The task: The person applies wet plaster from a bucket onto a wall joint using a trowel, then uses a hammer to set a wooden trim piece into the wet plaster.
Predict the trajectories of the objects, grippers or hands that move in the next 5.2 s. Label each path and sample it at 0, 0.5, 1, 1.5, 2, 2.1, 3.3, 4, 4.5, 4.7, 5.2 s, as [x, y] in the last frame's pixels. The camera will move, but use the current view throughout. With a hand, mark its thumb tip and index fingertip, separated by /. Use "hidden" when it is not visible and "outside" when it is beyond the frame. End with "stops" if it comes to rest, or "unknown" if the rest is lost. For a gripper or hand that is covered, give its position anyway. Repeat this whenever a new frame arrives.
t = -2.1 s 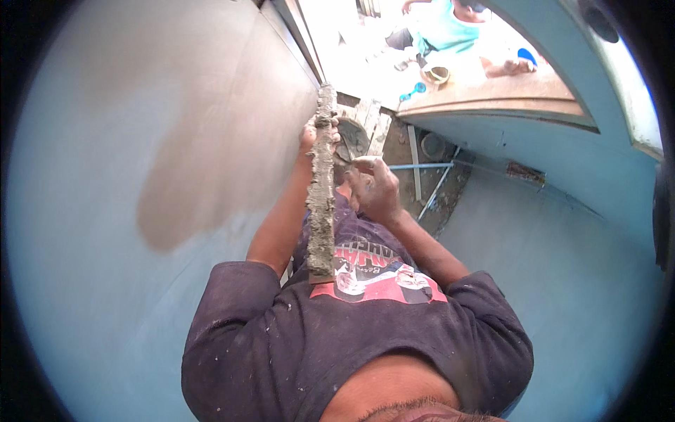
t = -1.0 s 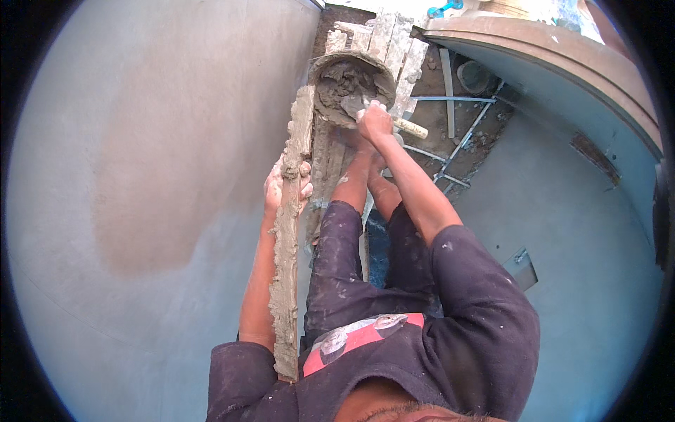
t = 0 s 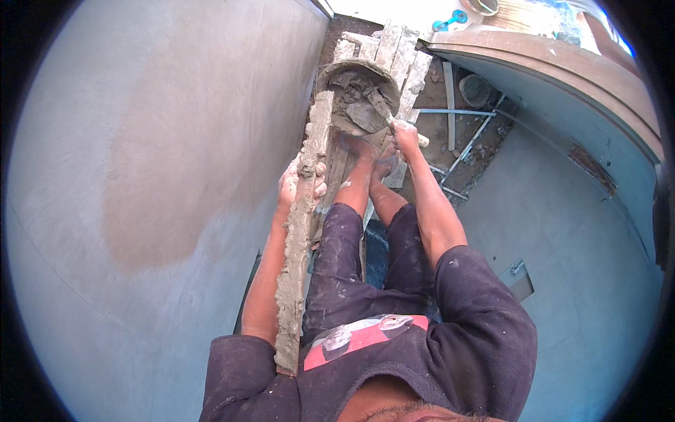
long narrow trim strip: [301, 219] [298, 221] [299, 219] [300, 220] [305, 214] [305, 215] [310, 233] [307, 225] [306, 227] [309, 227] [317, 229]
small pointed trowel: [382, 108] [371, 107] [373, 103] [371, 109] [361, 111] [361, 116] [357, 155] [373, 108] [371, 115] [364, 125] [359, 161]
left hand: [300, 157]/[316, 152] [299, 159]/[312, 154] [304, 158]/[317, 152] [305, 155]/[319, 149] [310, 155]/[323, 146] [310, 155]/[323, 146] [318, 160]/[328, 150] [305, 156]/[321, 150] [304, 151]/[322, 148] [303, 152]/[322, 150] [308, 159]/[319, 153]
right hand: [393, 122]/[388, 127] [375, 109]/[371, 114] [371, 101]/[379, 112] [380, 127]/[378, 124] [371, 135]/[375, 118] [372, 141]/[375, 123] [367, 185]/[371, 165] [374, 112]/[382, 118] [386, 128]/[384, 132] [384, 147]/[382, 140] [387, 189]/[384, 167]

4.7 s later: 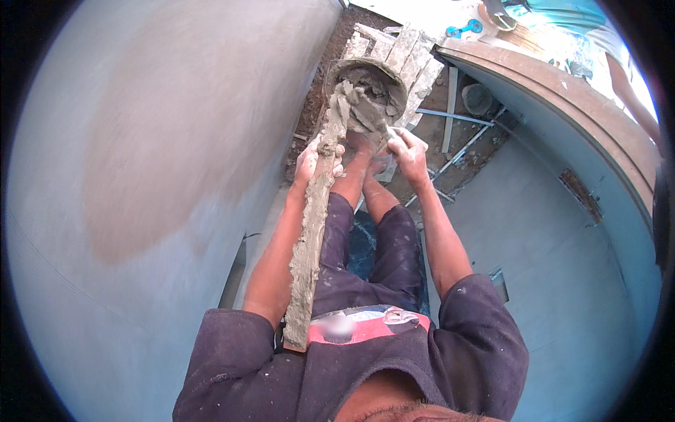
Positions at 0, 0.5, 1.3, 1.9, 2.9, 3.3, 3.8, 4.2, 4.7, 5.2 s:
long narrow trim strip: [315, 207] [319, 211] [317, 200] [323, 233] hidden hidden hidden hidden hidden hidden
small pointed trowel: [374, 118] [368, 151] [384, 108] hidden hidden hidden hidden hidden hidden hidden
right hand: [391, 140]/[389, 134] [391, 179]/[389, 159] [377, 117]/[395, 106] [360, 341]/[384, 325] unknown

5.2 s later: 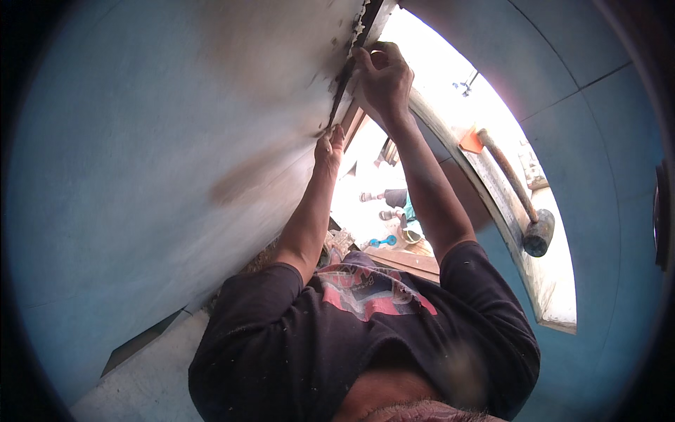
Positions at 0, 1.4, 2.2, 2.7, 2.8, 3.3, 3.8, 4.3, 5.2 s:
long narrow trim strip: [354, 55] [347, 25] [339, 29] [327, 46] [318, 49] [323, 48] [332, 44] [336, 47] [327, 44]
rubber mallet with wooden handle: [522, 195] [522, 195] [522, 195] [522, 195] [522, 195] [514, 191] [529, 193] [517, 245] [373, 182]
left hand: [332, 136]/[332, 126] [321, 125]/[326, 126] [327, 118]/[326, 124] [329, 118]/[328, 129] [324, 117]/[324, 130] [331, 106]/[329, 114] [338, 100]/[337, 109] [346, 111]/[351, 98] [327, 110]/[343, 97]
right hand: [356, 52]/[371, 50] [350, 47]/[354, 42] [361, 41]/[358, 45] [494, 198]/[498, 189] [533, 216]/[539, 209] [537, 221]/[541, 231] [547, 231]/[545, 233] [537, 288]/[541, 280] [390, 196]/[397, 198]

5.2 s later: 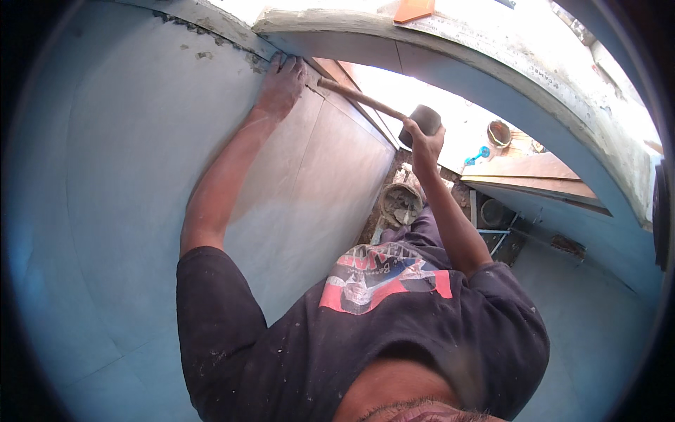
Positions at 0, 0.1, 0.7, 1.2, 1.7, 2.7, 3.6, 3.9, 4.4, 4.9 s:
long narrow trim strip: [245, 38] [245, 39] [243, 41] [239, 48] [241, 49] [238, 55] [232, 46] [232, 47] [231, 44] [219, 32]
rubber mallet with wooden handle: [392, 113] [388, 104] [387, 106] [394, 111] [389, 103] [385, 108] [383, 90] [384, 92] [387, 130] [364, 75]
left hand: [297, 82]/[301, 61] [296, 83]/[302, 62] [295, 81]/[302, 63] [298, 85]/[299, 66] [298, 86]/[299, 66] [297, 86]/[299, 66] [283, 94]/[281, 67] [283, 94]/[281, 66] [277, 87]/[270, 63] [251, 69]/[246, 46]
right hand: [409, 120]/[426, 116] [404, 111]/[422, 108] [400, 109]/[421, 104] [409, 113]/[427, 109] [404, 105]/[422, 101] [406, 105]/[421, 101] [405, 93]/[419, 90] [403, 94]/[420, 89] [411, 134]/[436, 108] [376, 100]/[428, 50]

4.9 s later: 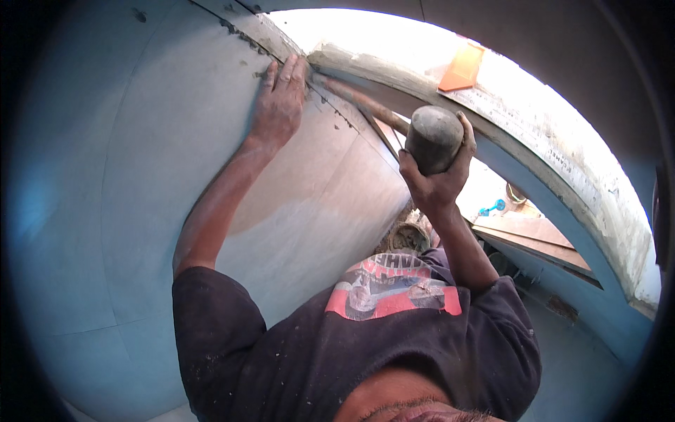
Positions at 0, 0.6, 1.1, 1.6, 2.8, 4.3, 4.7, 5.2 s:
long narrow trim strip: [281, 49] [279, 47] [259, 35] [256, 38] [257, 39] [256, 44] [258, 38] [267, 38]
rubber mallet with wooden handle: [401, 123] [393, 121] [399, 80] [399, 76] [390, 62] [394, 73] [408, 74] [444, 135]
left hand: [302, 91]/[302, 68] [303, 89]/[301, 66] [302, 81]/[300, 57] [299, 83]/[297, 58] [297, 77]/[295, 56] [293, 75]/[296, 56] stops
right hand: [406, 153]/[461, 116] [402, 154]/[461, 110] [405, 113]/[488, 64] [411, 103]/[477, 58] [403, 95]/[474, 54] [405, 109]/[480, 61] [405, 110]/[480, 61] [445, 174]/[520, 131]

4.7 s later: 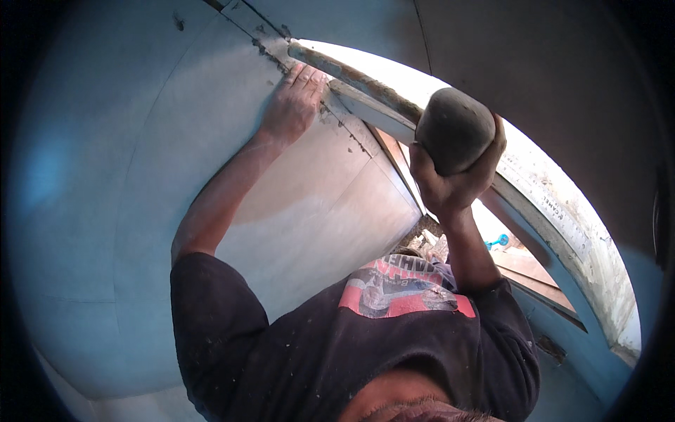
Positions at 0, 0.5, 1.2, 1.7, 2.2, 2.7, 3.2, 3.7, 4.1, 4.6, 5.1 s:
long narrow trim strip: [285, 55] [293, 57] [312, 73] [320, 87] [321, 91] [298, 72] [294, 68] [309, 86] [367, 148] [370, 146] [363, 138]
rubber mallet with wooden handle: [416, 115] [443, 173] [427, 190] [417, 182] [417, 180] [417, 178] [421, 175] [423, 169] [432, 165] [449, 164] [441, 182]
left hand: [313, 96]/[318, 78] [314, 93]/[319, 76] [318, 95]/[320, 75] [318, 90]/[323, 73] [316, 88]/[319, 71] [332, 107]/[332, 79] [329, 108]/[327, 78] [349, 132]/[349, 108] [360, 140]/[366, 125] [359, 130]/[364, 120] [349, 126]/[357, 115]
right hand: [408, 147]/[484, 108] [439, 209]/[514, 176] [435, 204]/[460, 194] [427, 195]/[449, 186] [426, 193]/[446, 182] [429, 189]/[445, 180] [433, 186]/[449, 177] [438, 184]/[448, 176] [445, 178]/[457, 161] [458, 177]/[467, 162] [445, 195]/[454, 176]

